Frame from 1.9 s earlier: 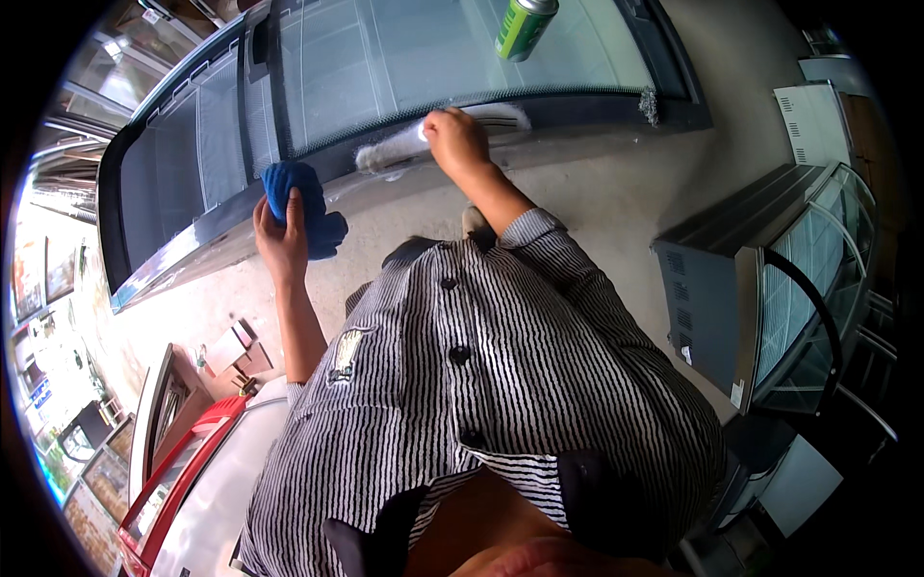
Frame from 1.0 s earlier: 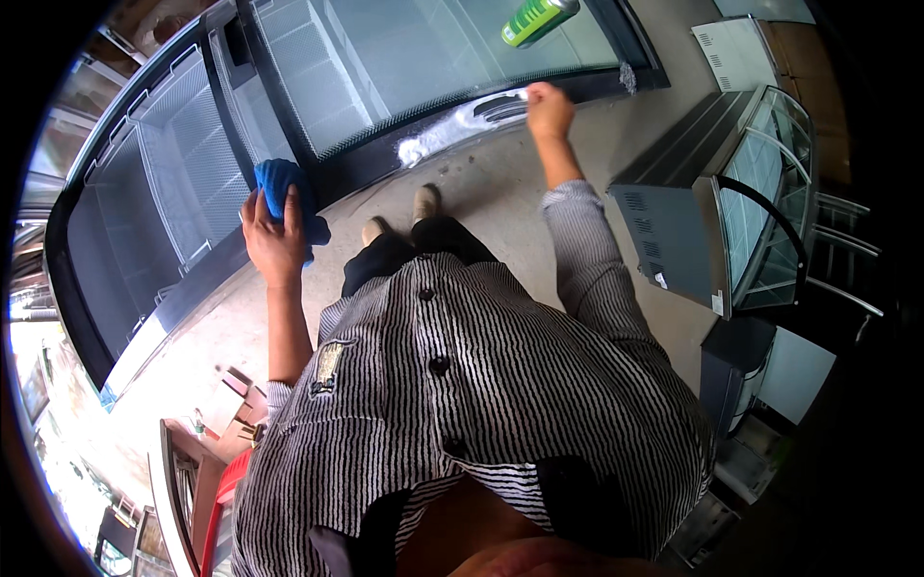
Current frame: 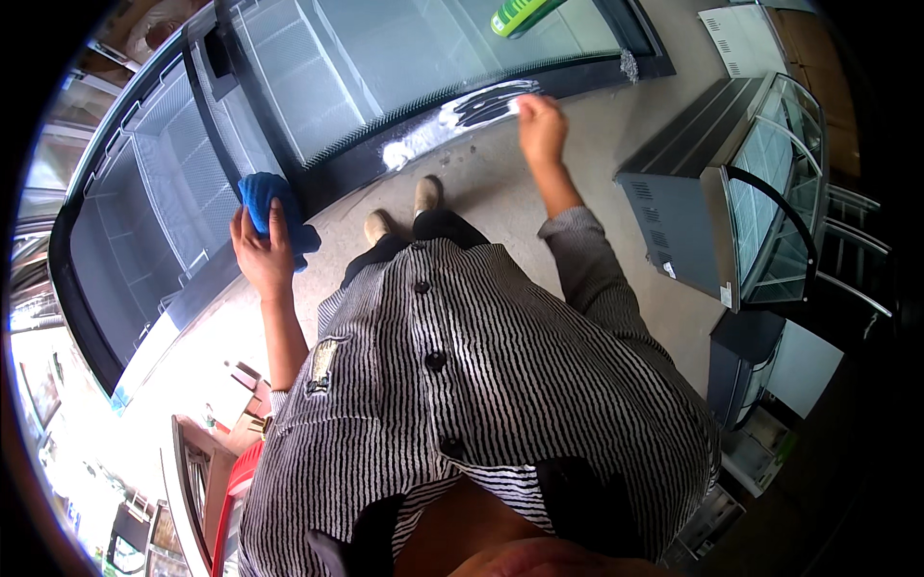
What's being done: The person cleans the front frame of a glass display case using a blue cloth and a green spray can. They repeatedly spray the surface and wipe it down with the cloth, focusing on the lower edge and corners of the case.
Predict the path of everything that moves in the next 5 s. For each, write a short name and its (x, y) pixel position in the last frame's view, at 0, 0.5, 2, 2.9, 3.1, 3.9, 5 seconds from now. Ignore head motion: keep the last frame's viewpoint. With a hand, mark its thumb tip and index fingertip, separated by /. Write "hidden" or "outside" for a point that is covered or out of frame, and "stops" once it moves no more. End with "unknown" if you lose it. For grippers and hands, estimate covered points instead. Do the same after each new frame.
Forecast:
blue cloth: (273, 211) (273, 210) (280, 209) (290, 206) stops
left hand: (274, 201)/(256, 200) (275, 201)/(254, 201) (283, 199)/(261, 200) (295, 196)/(272, 195) (297, 196)/(274, 194) stops
right hand: (512, 110)/(510, 104) (501, 115)/(500, 111) (432, 115)/(429, 113) (460, 126)/(457, 123) (438, 144)/(436, 140) (436, 146)/(435, 144) (450, 146)/(448, 145)

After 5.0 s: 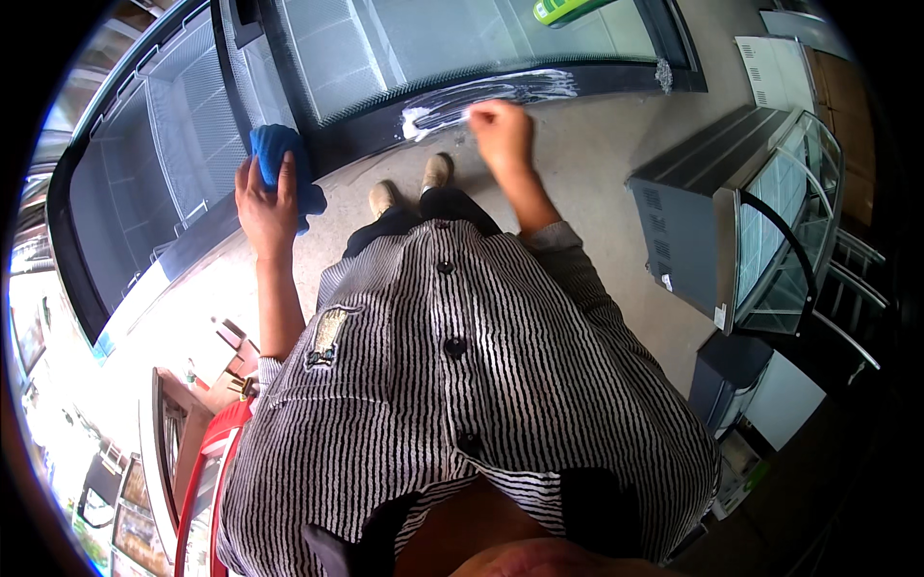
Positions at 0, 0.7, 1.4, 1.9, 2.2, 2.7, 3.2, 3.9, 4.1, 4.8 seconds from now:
left hand: (289, 156)/(266, 152) (292, 156)/(267, 150) (296, 153)/(272, 150) (300, 152)/(274, 148) (304, 152)/(276, 147) (300, 154)/(275, 150) (303, 151)/(277, 149) (300, 155)/(273, 151) (302, 153)/(274, 151) (308, 151)/(281, 148)
right hand: (462, 117)/(460, 116) (489, 111)/(489, 109) (502, 110)/(500, 110) (495, 112)/(495, 112) (508, 111)/(508, 109) (444, 125)/(445, 124) (473, 91)/(472, 92) (440, 109)/(439, 111) (456, 106)/(456, 107) (465, 117)/(463, 117)

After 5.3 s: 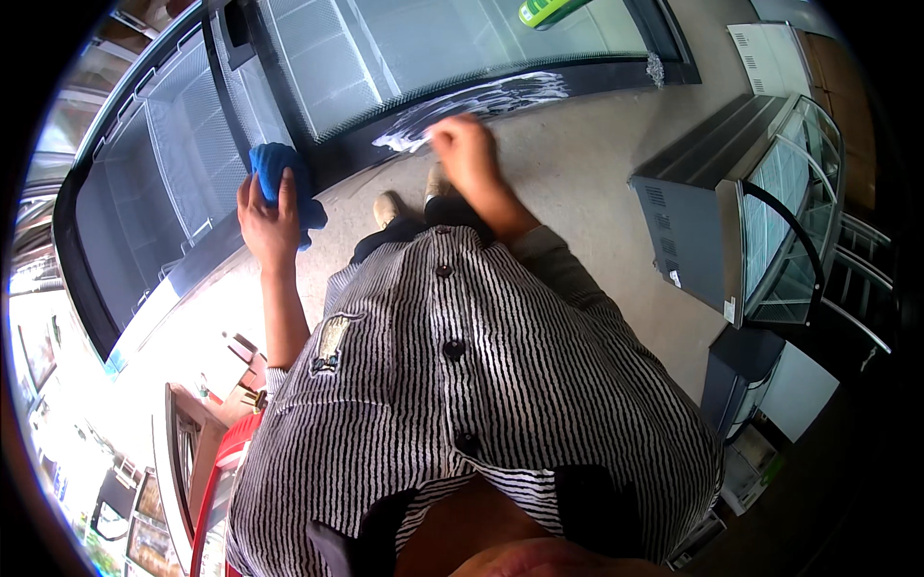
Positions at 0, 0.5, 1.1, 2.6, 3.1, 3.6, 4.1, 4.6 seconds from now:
right hand: (445, 129)/(441, 129) (552, 90)/(549, 91) (515, 88)/(517, 88) (535, 89)/(535, 89) (538, 87)/(538, 87) (545, 96)/(545, 96) (552, 96)/(550, 96) (549, 85)/(548, 86)

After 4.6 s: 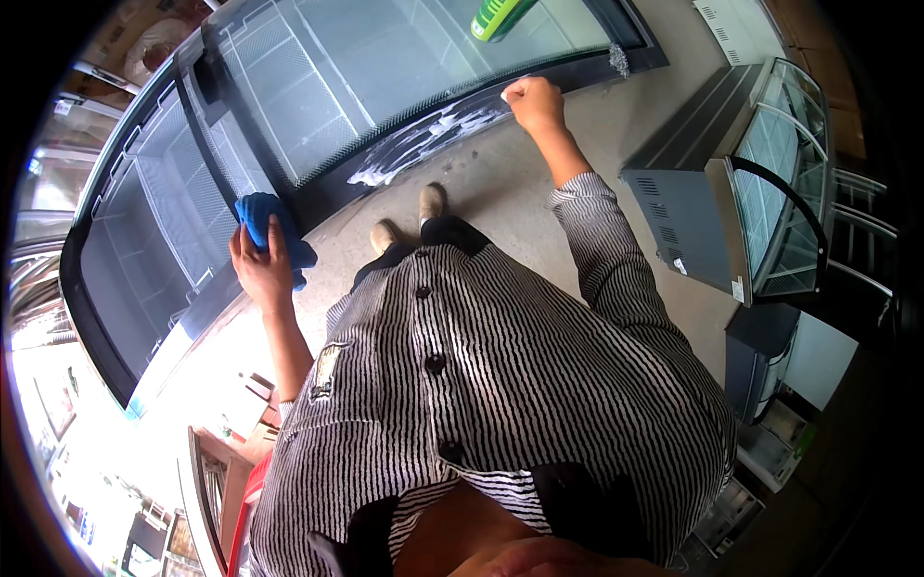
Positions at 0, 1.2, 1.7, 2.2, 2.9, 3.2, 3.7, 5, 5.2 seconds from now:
steel wool scrubber: (618, 61) (615, 56) (500, 99) (512, 98) (493, 113) (501, 113) (499, 113) (523, 86) (499, 95)
right hand: (503, 94)/(502, 96) (602, 56)/(612, 49) (500, 115)/(499, 101) (516, 100)/(515, 98) (498, 112)/(502, 111) (501, 115)/(503, 117) (495, 116)/(500, 116) (515, 86)/(517, 88) (498, 98)/(501, 95)

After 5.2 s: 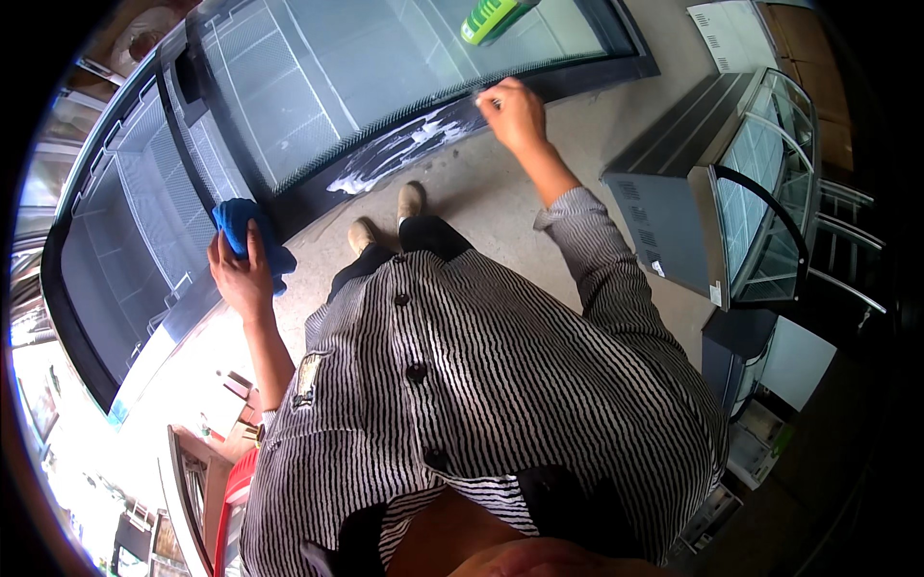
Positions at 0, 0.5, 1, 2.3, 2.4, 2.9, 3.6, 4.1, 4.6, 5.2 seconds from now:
steel wool scrubber: (482, 98) (482, 98) (439, 118) (478, 97) (426, 116) (421, 125) (424, 150) (462, 128) (414, 153) (390, 171)
right hand: (481, 100)/(484, 98) (483, 97)/(483, 98) (446, 122)/(445, 119) (481, 91)/(479, 97) (434, 117)/(432, 119) (430, 122)/(433, 131) (429, 151)/(426, 152) (468, 129)/(464, 128) (420, 155)/(416, 152) (400, 169)/(396, 172)

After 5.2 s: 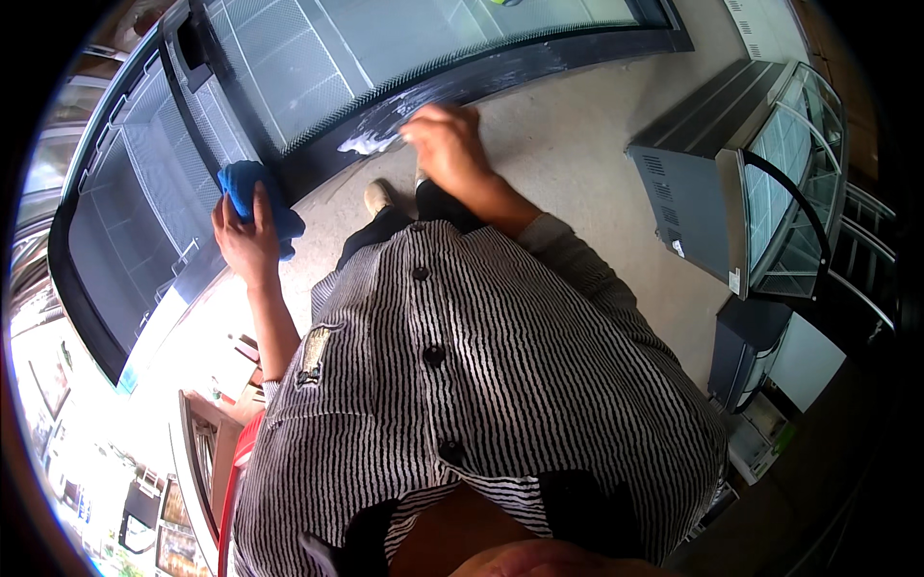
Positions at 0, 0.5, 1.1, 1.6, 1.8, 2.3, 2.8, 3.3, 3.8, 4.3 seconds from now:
steel wool scrubber: (407, 130) (439, 111) (380, 139) (417, 99) (376, 128) (371, 125) (360, 123) (355, 132) (450, 75) (450, 92)
right hand: (418, 128)/(414, 131) (440, 112)/(437, 110) (393, 138)/(388, 137) (417, 99)/(414, 103) (386, 129)/(384, 138) (378, 130)/(378, 128) (365, 123)/(363, 123) (363, 133)/(364, 139) (453, 72)/(454, 79) (451, 90)/(451, 91)

